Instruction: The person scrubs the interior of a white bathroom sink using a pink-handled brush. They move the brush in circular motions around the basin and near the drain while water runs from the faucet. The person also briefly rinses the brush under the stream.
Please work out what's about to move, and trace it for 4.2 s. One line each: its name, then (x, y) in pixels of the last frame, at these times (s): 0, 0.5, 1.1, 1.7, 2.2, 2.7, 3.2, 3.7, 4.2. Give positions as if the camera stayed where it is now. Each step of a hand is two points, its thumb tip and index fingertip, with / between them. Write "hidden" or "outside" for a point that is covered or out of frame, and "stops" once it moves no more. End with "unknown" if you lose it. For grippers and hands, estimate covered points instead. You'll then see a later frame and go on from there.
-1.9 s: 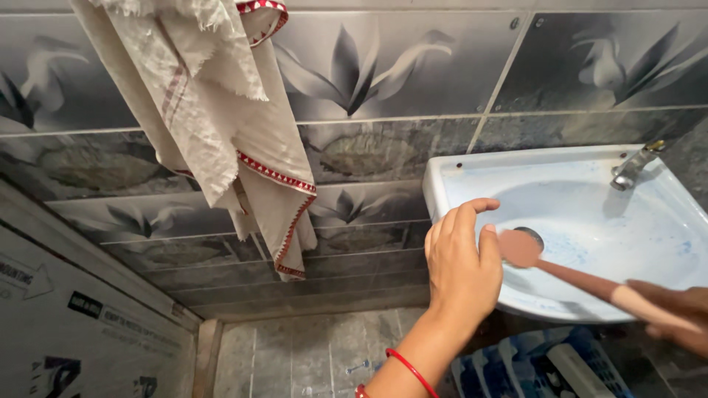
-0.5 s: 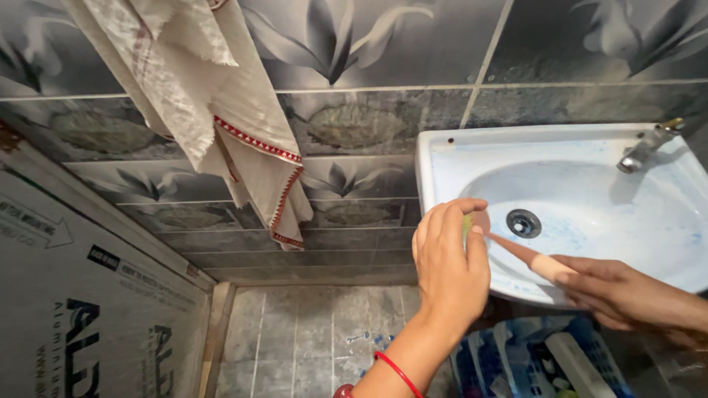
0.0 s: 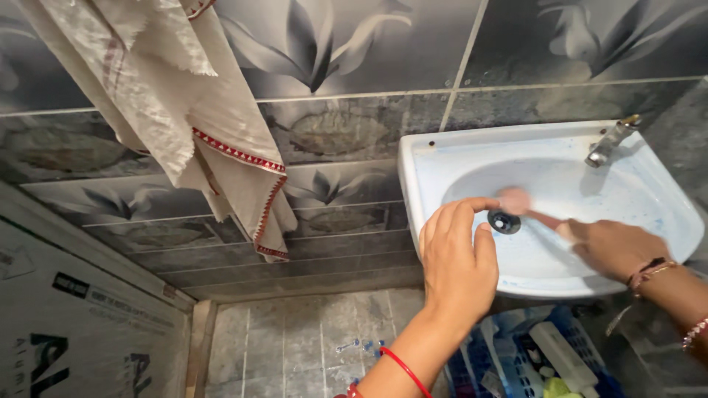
pink-handled scrub brush: (555, 224) (534, 264) (641, 269) outside (705, 180) outside (577, 289) (517, 251) hidden
left hand: (484, 228)/(493, 209) (487, 232)/(496, 213) (557, 264)/(560, 240) (658, 282)/(652, 250) (659, 280)/(656, 249) (646, 285)/(648, 253) (577, 285)/(580, 251) (539, 263)/(526, 246) (565, 239)/(552, 219)
right hand: (581, 248)/(580, 233) (569, 291)/(559, 263) (675, 296)/(657, 264) outside outside outside (625, 329)/(615, 299) (536, 262)/(533, 256) (526, 237)/(537, 237)

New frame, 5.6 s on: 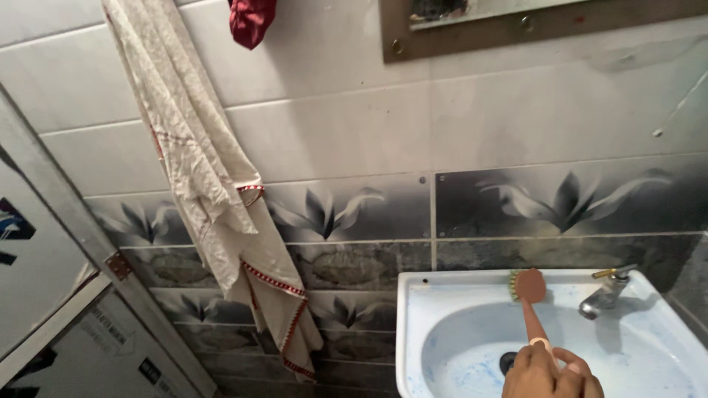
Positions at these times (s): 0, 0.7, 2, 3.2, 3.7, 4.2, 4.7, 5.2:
pink-handled scrub brush: (535, 328) (491, 330) (506, 334) (487, 332) (506, 332) outside (508, 396) outside
left hand: (564, 375)/(552, 362) (463, 337)/(444, 313) (451, 323)/(449, 300) (468, 325)/(460, 301) (433, 319)/(428, 297) (421, 326)/(417, 304) (430, 332)/(429, 311) (450, 340)/(449, 320)
right hand: (536, 355)/(550, 345) (513, 371)/(517, 346) (500, 358)/(516, 335) (498, 382)/(504, 352) (506, 365)/(518, 334) outside outside outside

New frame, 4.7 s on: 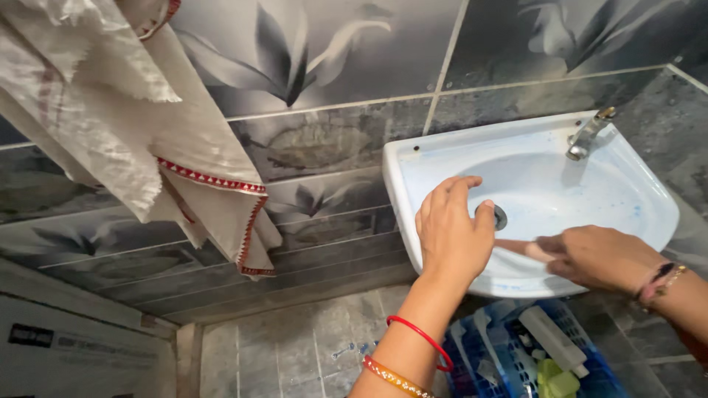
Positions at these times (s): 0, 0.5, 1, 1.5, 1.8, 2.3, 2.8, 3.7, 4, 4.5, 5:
pink-handled scrub brush: (520, 248) (542, 263) (695, 245) (658, 171) (660, 151) outside (564, 354) (525, 269) (509, 252) (491, 259) (476, 204)
left hand: (489, 207)/(478, 182) (519, 212)/(510, 188) (566, 234)/(558, 212) (628, 229)/(617, 206) (627, 232)/(612, 204) (618, 285)/(592, 236) (530, 332)/(510, 285) (498, 308)/(486, 265) (551, 284)/(538, 250) (616, 251)/(598, 222) (567, 227)/(549, 199)
right hand: (560, 269)/(553, 251) (577, 271)/(575, 258) (702, 279)/(698, 253) (681, 204)/(686, 187) (690, 182)/(685, 171) outside outside/(609, 360) (559, 296)/(557, 269) (519, 272)/(516, 264) (571, 266)/(562, 268) (520, 225)/(500, 212)

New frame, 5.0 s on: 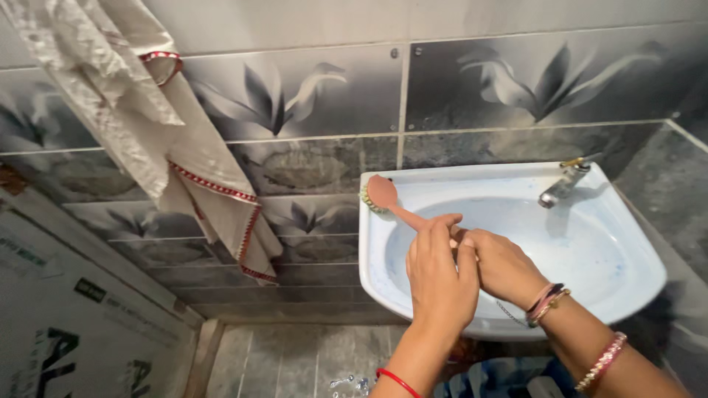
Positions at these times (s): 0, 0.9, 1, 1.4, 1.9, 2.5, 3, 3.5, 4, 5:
pink-handled scrub brush: (420, 223) (425, 228) (438, 230) (430, 226) (419, 225) (408, 228) (560, 275) (535, 266) (475, 260) (439, 261)
left hand: (467, 244)/(458, 219) (417, 252)/(415, 232) (405, 255)/(404, 234) (382, 255)/(385, 235) (361, 258)/(364, 239) (386, 251)/(388, 233) (393, 248)/(398, 232) (398, 248)/(406, 236) (403, 253)/(410, 242) (395, 255)/(405, 242)
right hand: (455, 246)/(444, 234) (444, 259)/(452, 253) (451, 256)/(459, 250) (441, 257)/(449, 245) (429, 252)/(438, 239) (423, 259)/(430, 239) (577, 286)/(583, 270) (541, 281)/(550, 275) (490, 267)/(498, 275) (450, 261)/(437, 267)

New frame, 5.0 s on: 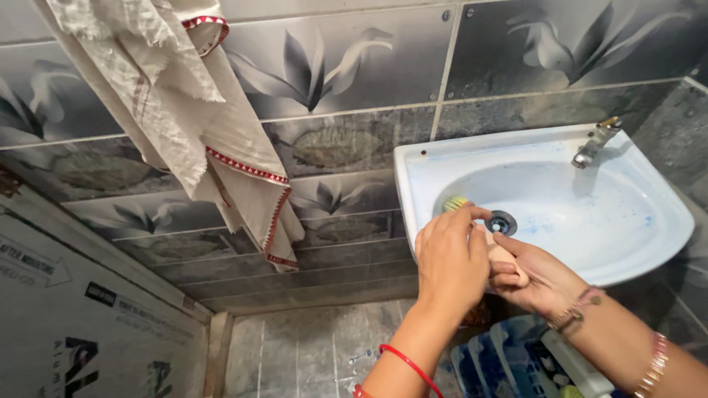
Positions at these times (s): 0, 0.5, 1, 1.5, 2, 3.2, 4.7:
pink-handled scrub brush: (487, 235) (524, 206) (548, 221) (527, 246) (510, 250) (569, 324) (537, 244)
left hand: (478, 229)/(485, 216) (484, 234)/(491, 224) (496, 236)/(503, 228) (493, 233)/(502, 223) (463, 234)/(471, 222) (574, 353)/(576, 321) (541, 221)/(551, 243)
right hand: (498, 234)/(486, 241) (533, 205)/(524, 207) (569, 243)/(559, 224) (556, 254)/(552, 243) (543, 270)/(544, 247) (606, 387)/(596, 333) (547, 235)/(541, 237)

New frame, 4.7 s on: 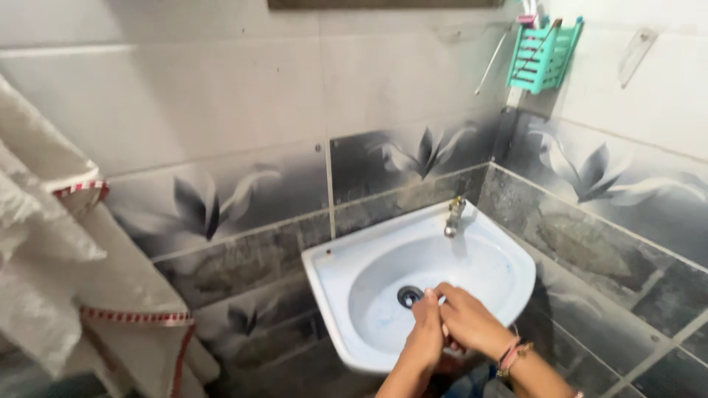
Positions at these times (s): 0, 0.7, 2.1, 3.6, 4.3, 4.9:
pink-handled scrub brush: (434, 315) (430, 302) (470, 292) (421, 331) (448, 299) (407, 296)
left hand: (429, 294)/(445, 309) (437, 299)/(423, 301) (480, 305)/(458, 310) (436, 322)/(406, 342) (449, 336)/(444, 318) (405, 335)/(405, 316)
right hand: (437, 305)/(435, 307) (460, 313)/(454, 286) (524, 266)/(512, 248) (499, 273)/(489, 261) (500, 273)/(491, 261) (487, 272)/(484, 259)

